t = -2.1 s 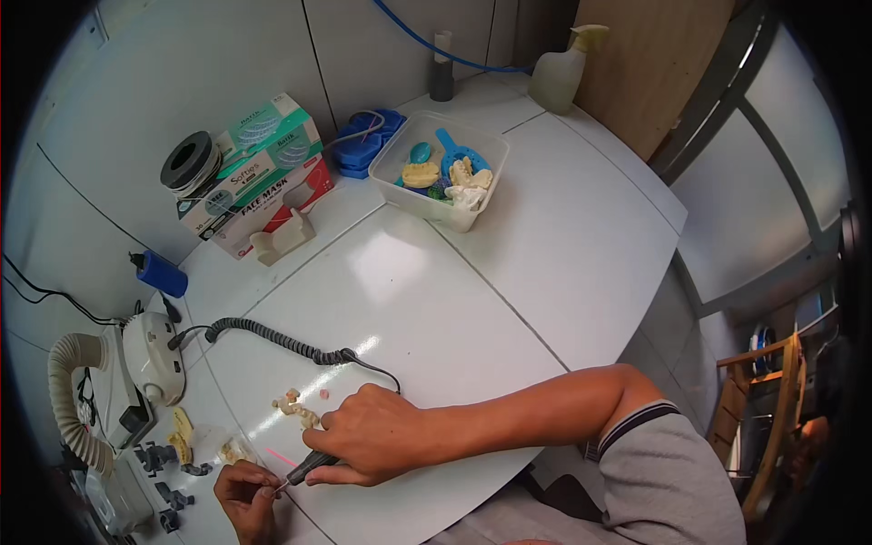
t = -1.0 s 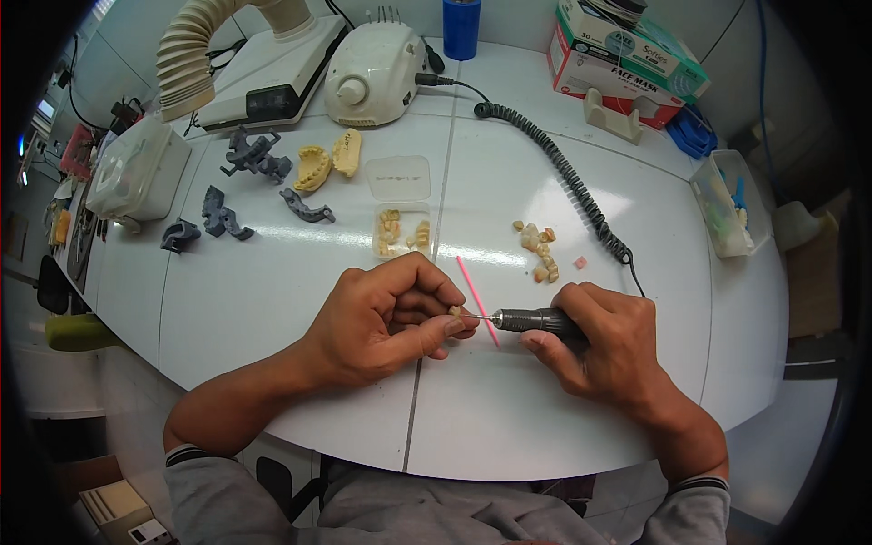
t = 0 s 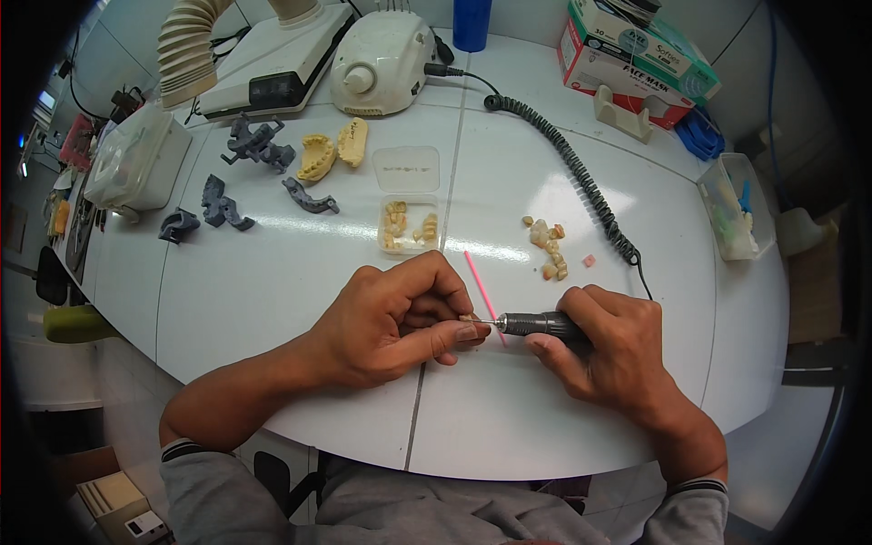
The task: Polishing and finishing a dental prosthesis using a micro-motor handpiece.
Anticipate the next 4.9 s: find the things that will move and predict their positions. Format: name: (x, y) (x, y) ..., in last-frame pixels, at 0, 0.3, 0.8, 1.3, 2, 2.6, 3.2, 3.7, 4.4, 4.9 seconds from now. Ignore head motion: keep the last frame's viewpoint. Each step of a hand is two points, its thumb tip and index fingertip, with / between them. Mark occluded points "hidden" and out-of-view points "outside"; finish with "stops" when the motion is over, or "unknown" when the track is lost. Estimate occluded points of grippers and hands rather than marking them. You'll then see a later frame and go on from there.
black micro-motor handpiece: (549, 324) (547, 324) (548, 324) (547, 325) (548, 324) (545, 308) (552, 300) (550, 305) stops
gray curved dental arch model: (309, 202) (309, 202) (309, 202) (309, 202) (309, 202) (309, 202) (309, 202) (314, 198) (350, 226) (394, 270)
left hand: (460, 330)/(457, 310) (461, 330)/(458, 313) (462, 333)/(460, 316) (463, 337)/(461, 319) (460, 332)/(455, 314) (453, 327)/(448, 306) (410, 283)/(413, 272) (310, 216)/(308, 187) (341, 236)/(344, 230) (386, 298)/(371, 297)
right hand: (526, 341)/(570, 325) (526, 340)/(569, 324) (527, 340)/(569, 322) (531, 341)/(572, 324) (527, 338)/(570, 323) (529, 322)/(563, 305) (535, 314)/(566, 299) (534, 320)/(567, 308) (529, 326)/(566, 308) (529, 326)/(566, 308)

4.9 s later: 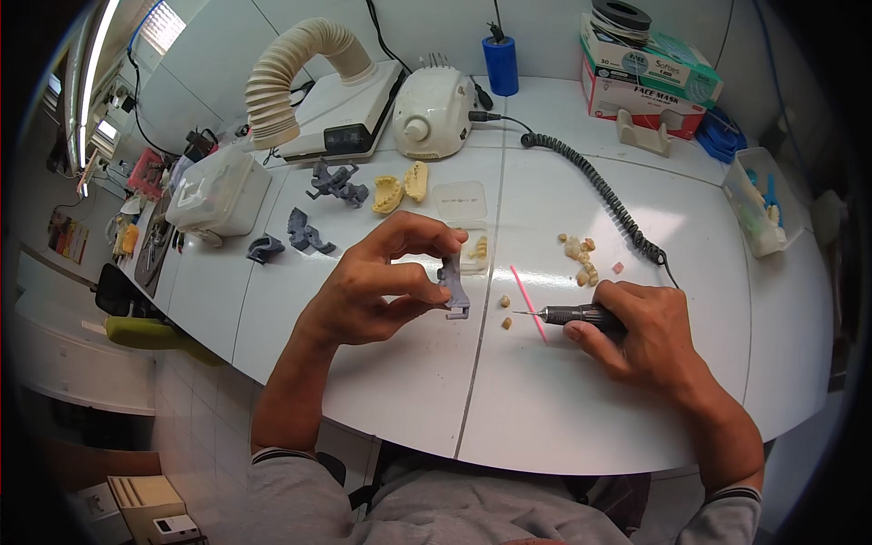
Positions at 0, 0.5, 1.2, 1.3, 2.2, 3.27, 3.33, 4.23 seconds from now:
gray curved dental arch model: (452, 283) (457, 285) (432, 248) (433, 248) (438, 256) (439, 260) (440, 260) (350, 198)
left hand: (446, 306)/(434, 302) (446, 311)/(440, 310) (441, 271)/(429, 236) (445, 275)/(429, 234) (448, 282)/(441, 240) (453, 300)/(433, 242) (453, 300)/(433, 242) (366, 205)/(359, 192)

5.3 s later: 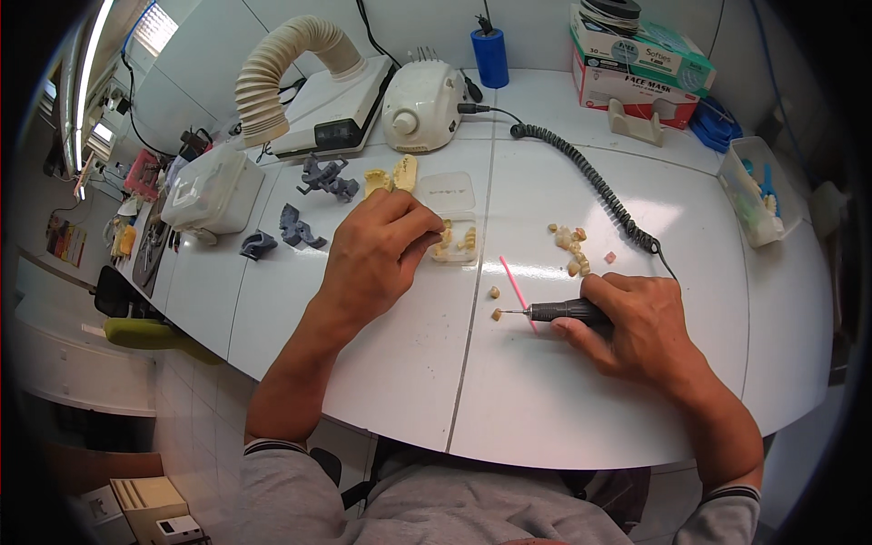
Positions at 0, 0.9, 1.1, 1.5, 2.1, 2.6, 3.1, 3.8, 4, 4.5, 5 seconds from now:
small ivory dental crown: hidden hidden hidden hidden hidden (471, 288) (490, 310) (496, 314) (497, 315) (496, 314) (485, 312)
left hand: (431, 238)/(430, 227) (445, 238)/(437, 230) (442, 239)/(436, 231) (436, 236)/(434, 230) (466, 277)/(463, 266) (468, 297)/(472, 280) (478, 313)/(483, 305) (484, 323)/(488, 309) (485, 324)/(490, 310) (486, 321)/(488, 310) (478, 322)/(482, 313)
right hand: (561, 324)/(596, 307) (555, 323)/(592, 301) (556, 323)/(591, 299) (556, 323)/(590, 299) (556, 326)/(591, 303) (557, 328)/(596, 307) (552, 329)/(595, 307) (550, 332)/(592, 307) stops

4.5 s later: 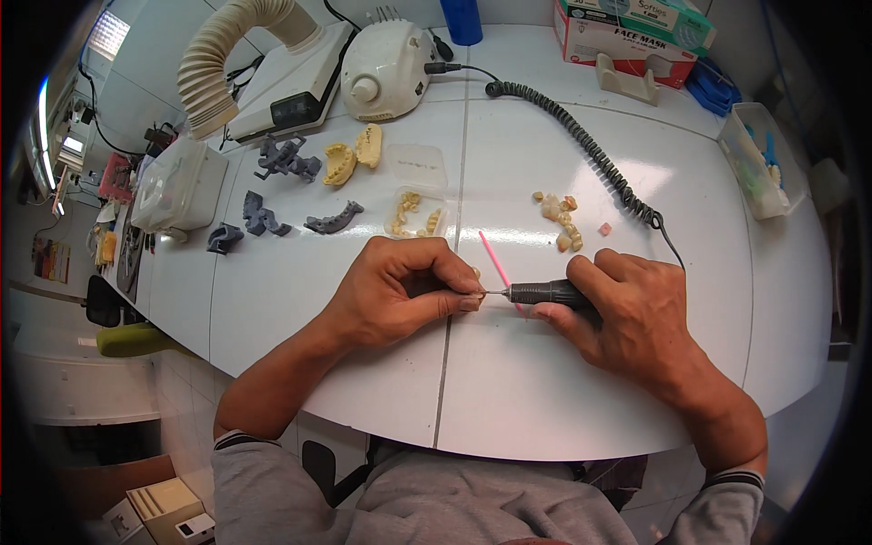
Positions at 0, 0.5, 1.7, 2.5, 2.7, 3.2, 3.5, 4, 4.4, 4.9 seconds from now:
black micro-motor handpiece: (555, 292) (547, 293) (533, 296) stops
small ivory dental crown: (477, 296) (465, 294) (454, 294) stops
left hand: (466, 304)/(467, 293) (458, 305)/(462, 296) (447, 303)/(440, 293) (441, 304)/(443, 296) (441, 303)/(441, 297) (448, 302)/(448, 287) (447, 300)/(453, 286) (446, 302)/(450, 287) (449, 304)/(454, 287) (450, 302)/(454, 266)

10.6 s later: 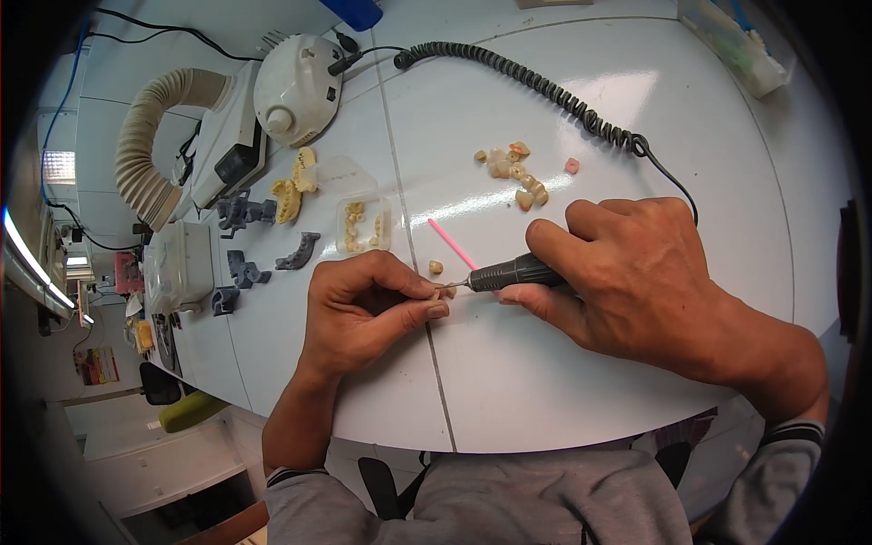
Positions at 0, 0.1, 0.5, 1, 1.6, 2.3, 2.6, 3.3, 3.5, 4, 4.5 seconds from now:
black micro-motor handpiece: (522, 271) (523, 273) (521, 271) (521, 273) (523, 274) (519, 276) (520, 275) (664, 141) (607, 162) (564, 229) (551, 251)
small ivory dental crown: (439, 296) (439, 296) (437, 295) (441, 294) (441, 293) (440, 294) (440, 295) (437, 282) (445, 280) (456, 279) (463, 280)
right hand: (523, 301)/(564, 255) (524, 302)/(565, 256) (524, 303)/(565, 256) (523, 303)/(565, 257) (526, 303)/(568, 258) (523, 304)/(565, 262) (527, 305)/(569, 262) (642, 159)/(621, 116) (617, 196)/(587, 159) (572, 249)/(551, 202) (571, 264)/(534, 237)

